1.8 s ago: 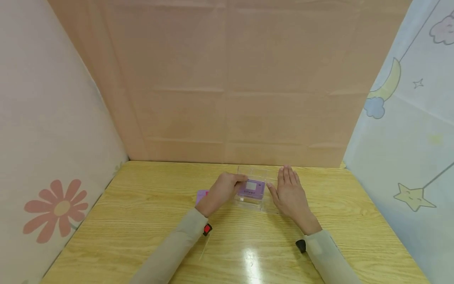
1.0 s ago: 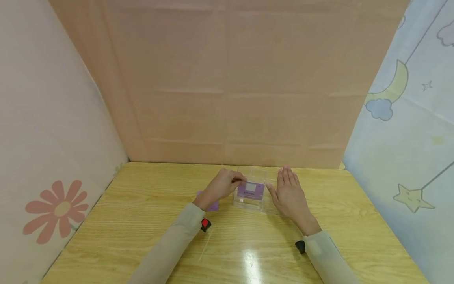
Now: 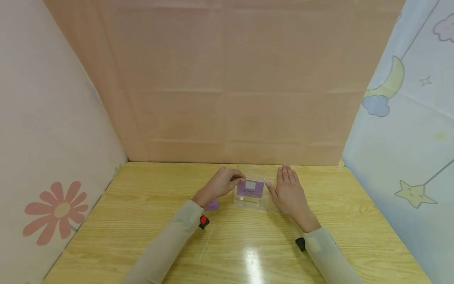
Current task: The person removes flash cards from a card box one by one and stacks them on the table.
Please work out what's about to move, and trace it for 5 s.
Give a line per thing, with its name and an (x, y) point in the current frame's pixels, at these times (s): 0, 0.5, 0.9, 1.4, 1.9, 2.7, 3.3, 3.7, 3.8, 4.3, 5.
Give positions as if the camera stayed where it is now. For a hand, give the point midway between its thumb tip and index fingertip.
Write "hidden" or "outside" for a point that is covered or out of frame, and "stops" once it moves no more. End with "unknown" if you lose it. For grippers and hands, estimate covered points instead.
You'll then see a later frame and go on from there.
purple flash card labeled silver: (250, 188) (251, 187) (252, 187) (250, 184) (250, 182) (246, 179) (236, 181) (228, 184) (226, 186) (220, 187) (218, 191)
left hand: (248, 182) (249, 181) (250, 180) (250, 176) (248, 173) (243, 171) (232, 173) (224, 175) (221, 177) (215, 179) (213, 183)

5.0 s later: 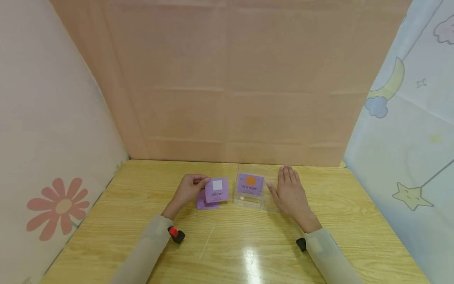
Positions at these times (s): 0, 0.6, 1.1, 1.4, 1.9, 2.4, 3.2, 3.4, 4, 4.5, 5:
purple flash card labeled silver: (217, 190) (214, 193) (212, 194) (210, 194) (209, 194) (208, 195) (208, 196) stops
left hand: (212, 181) (210, 184) (207, 185) stops

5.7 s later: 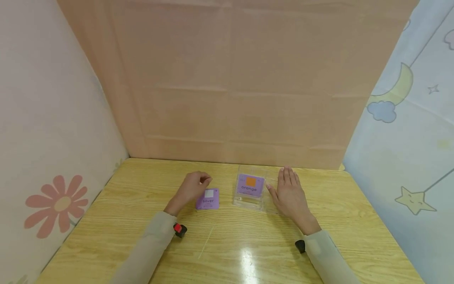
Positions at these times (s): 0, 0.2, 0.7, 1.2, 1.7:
left hand: (214, 181) (217, 180) (222, 179) (227, 178) (233, 176)

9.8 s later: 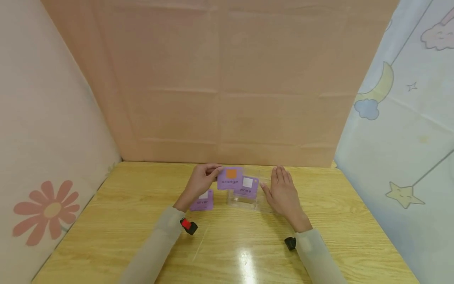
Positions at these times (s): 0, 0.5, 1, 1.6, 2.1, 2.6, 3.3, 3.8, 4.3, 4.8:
purple flash card labeled orange: (230, 178) (220, 183) (210, 183) (201, 188) (200, 194) (200, 196) stops
left hand: (226, 170) (215, 174) (205, 175) (195, 180) (194, 186) (195, 189) (193, 190) (192, 191) (194, 188) (205, 180)

